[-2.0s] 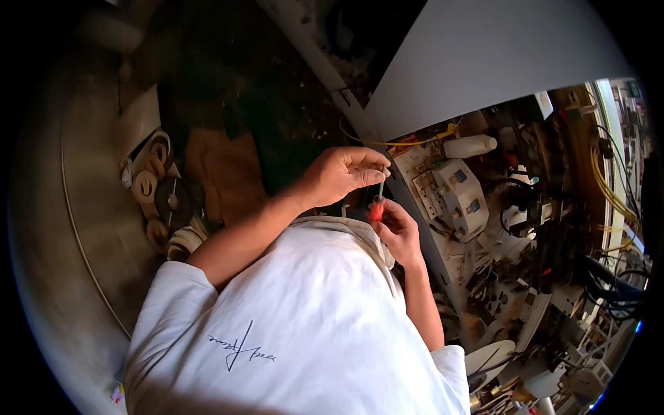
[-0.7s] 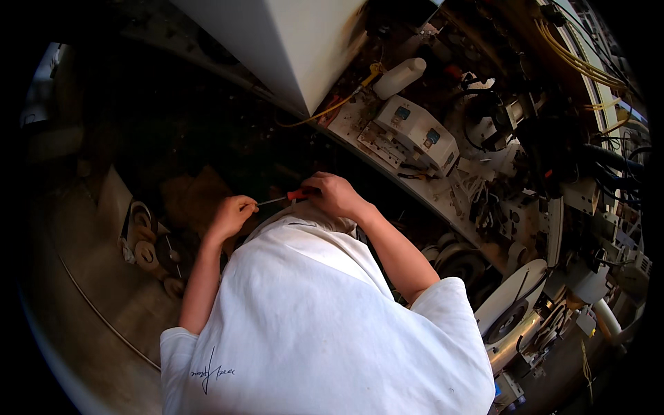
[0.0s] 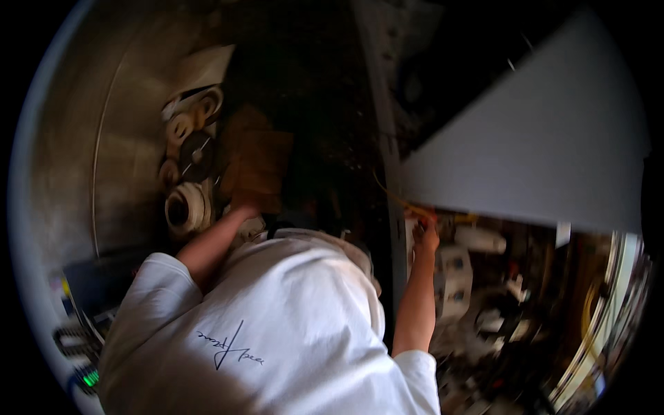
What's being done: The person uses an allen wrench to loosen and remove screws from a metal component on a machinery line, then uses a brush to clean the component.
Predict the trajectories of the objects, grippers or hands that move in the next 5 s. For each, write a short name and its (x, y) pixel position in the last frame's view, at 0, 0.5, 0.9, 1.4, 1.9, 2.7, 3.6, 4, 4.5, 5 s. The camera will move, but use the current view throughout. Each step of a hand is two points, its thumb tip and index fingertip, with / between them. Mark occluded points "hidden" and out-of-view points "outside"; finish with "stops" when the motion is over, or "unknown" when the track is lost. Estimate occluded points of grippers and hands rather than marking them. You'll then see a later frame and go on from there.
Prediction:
left hand: (266, 199)/(264, 196) (256, 193)/(254, 195) (247, 133)/(246, 144) (240, 79)/(237, 80) (249, 41)/(250, 45) outside outside outside outside outside
right hand: (430, 217)/(426, 216) (427, 201)/(418, 199) (358, 169)/(359, 173) (363, 98)/(366, 100) outside outside outside outside outside outside

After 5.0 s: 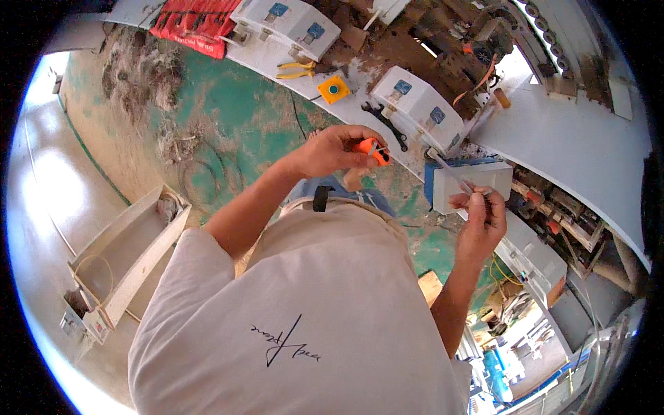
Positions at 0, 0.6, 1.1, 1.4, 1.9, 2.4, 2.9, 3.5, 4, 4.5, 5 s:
orange hex key holder set: (373, 151) (347, 121) (366, 80) (355, 78) (355, 78) (355, 78) (355, 78) hidden hidden hidden hidden
silver allen wrench: (456, 176) (423, 226) (411, 268) (411, 265) (411, 260) hidden hidden hidden hidden (438, 351) (475, 342)
left hand: (370, 163)/(382, 147) (352, 126)/(345, 116) (372, 89)/(364, 77) (368, 132)/(368, 124) (268, 184)/(267, 186) (273, 219)/(272, 219) (341, 217)/(339, 219) (396, 285)/(389, 277) (419, 275)/(413, 268) (477, 313)/(474, 304) (490, 314)/(489, 313)
right hand: (476, 195)/(476, 187) (426, 198)/(419, 199) (412, 253)/(408, 256) (413, 234)/(410, 237) (410, 251)/(406, 253) (366, 290)/(362, 291) (366, 321)/(361, 322) (379, 344)/(374, 346) (375, 341)/(371, 341) (444, 350)/(442, 350) (479, 338)/(477, 338)

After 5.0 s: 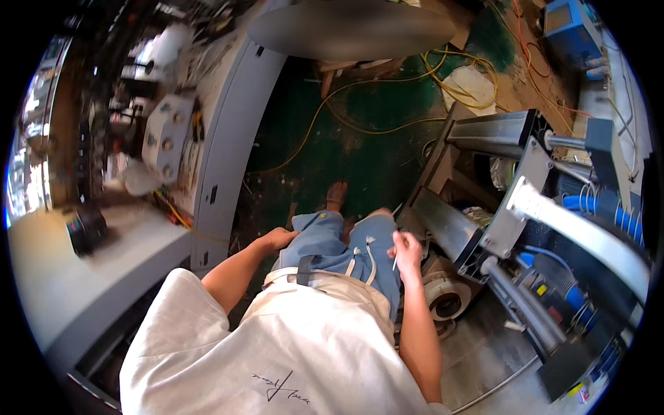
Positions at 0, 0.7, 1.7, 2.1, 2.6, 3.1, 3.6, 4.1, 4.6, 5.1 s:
silver allen wrench: (396, 258) (506, 17) hidden hidden hidden hidden hidden hidden hidden hidden
left hand: (299, 233)/(293, 245) outside/(487, 2) outside unknown
right hand: (395, 232)/(393, 238) (503, 10)/(506, 19) unknown

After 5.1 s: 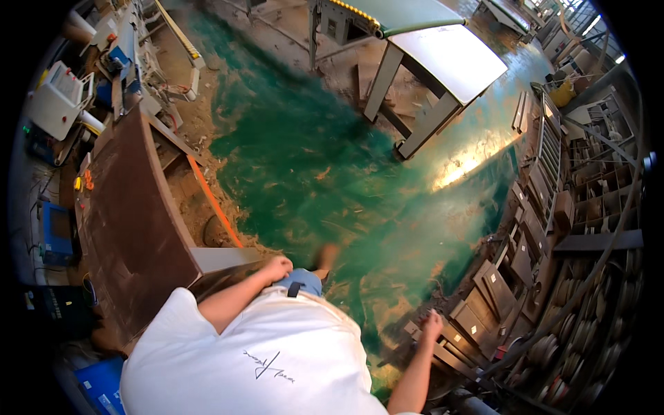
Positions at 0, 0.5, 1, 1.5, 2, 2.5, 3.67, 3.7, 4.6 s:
silver allen wrench: hidden hidden hidden hidden hidden (397, 42) (391, 29) (391, 29) (384, 24)
green conveyor belt: (405, 12) (405, 12) (405, 12) (405, 12) (405, 12) (405, 12) (405, 12) (405, 12) (374, 19)
left hand: (292, 266)/(292, 266) (338, 153)/(336, 156) (365, 64)/(362, 63) (379, 26)/(380, 23) (359, 19)/(366, 16) (374, 22)/(385, 21) (353, 11)/(367, 16) (353, 11)/(367, 16) (356, 5)/(358, 3)
right hand: (433, 308)/(427, 312) (429, 221)/(426, 228) (437, 63)/(437, 68) (432, 60)/(433, 65) (434, 61)/(436, 66) (394, 40)/(395, 43) (385, 29)/(390, 29) (385, 29)/(390, 29) (382, 27)/(384, 21)

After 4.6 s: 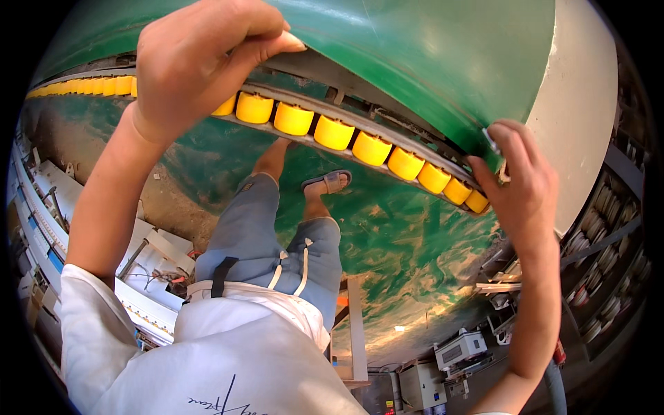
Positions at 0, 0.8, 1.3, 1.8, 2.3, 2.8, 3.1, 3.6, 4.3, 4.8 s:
silver allen wrench: (491, 142) (489, 167) (484, 161) (483, 169) (493, 156) (423, 192) (386, 209) (403, 182) (427, 142) (427, 136)
green conveyor belt: (415, 47) (407, 64) (401, 57) (381, 45) (377, 38) (396, 42) outside stops
left hand: (274, 35)/(282, 25) (253, 55)/(259, 30) (248, 56)/(248, 35) (258, 68)/(254, 40) (270, 72)/(265, 44) (270, 72)/(268, 46) (278, 71)/(289, 42) (266, 22)/(263, 36) (281, 98)/(290, 43) (292, 103)/(260, 46)
right hand: (481, 162)/(495, 135) (486, 165)/(509, 166) (480, 164)/(504, 155) (481, 172)/(505, 166) (490, 161)/(506, 154) (479, 236)/(468, 228) (410, 205)/(398, 193) (394, 148)/(388, 142) (420, 137)/(422, 128) (430, 132)/(421, 116)

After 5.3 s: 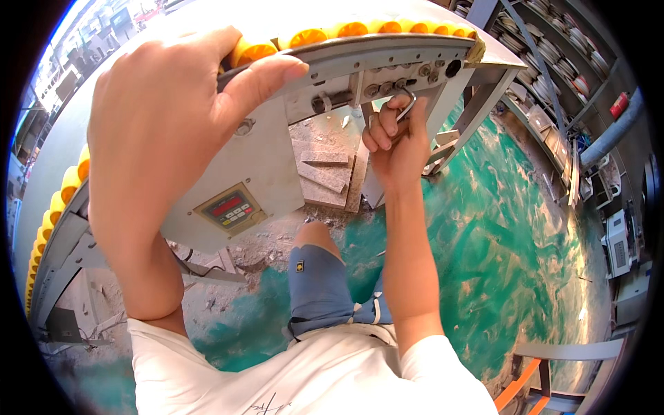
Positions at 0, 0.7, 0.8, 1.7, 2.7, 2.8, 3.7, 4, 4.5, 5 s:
silver allen wrench: (409, 104) (392, 104) (393, 105) (403, 111) (403, 88) (403, 92) (412, 106) (408, 105) (434, 83) (430, 80)
left hand: (292, 77)/(221, 71) (278, 74)/(204, 74) (280, 74)/(209, 73) (299, 66)/(225, 63) (254, 89)/(193, 57) (252, 99)/(193, 65) (224, 133)/(158, 74) (251, 95)/(191, 63) (265, 81)/(200, 63) (230, 105)/(172, 69)
right hand: (429, 99)/(395, 104) (399, 107)/(400, 133) (401, 108)/(402, 132) (415, 113)/(391, 132) (407, 96)/(416, 90) (407, 101)/(415, 92) (390, 105)/(417, 95) (385, 99)/(405, 106) (422, 90)/(435, 81) (427, 87)/(436, 76)

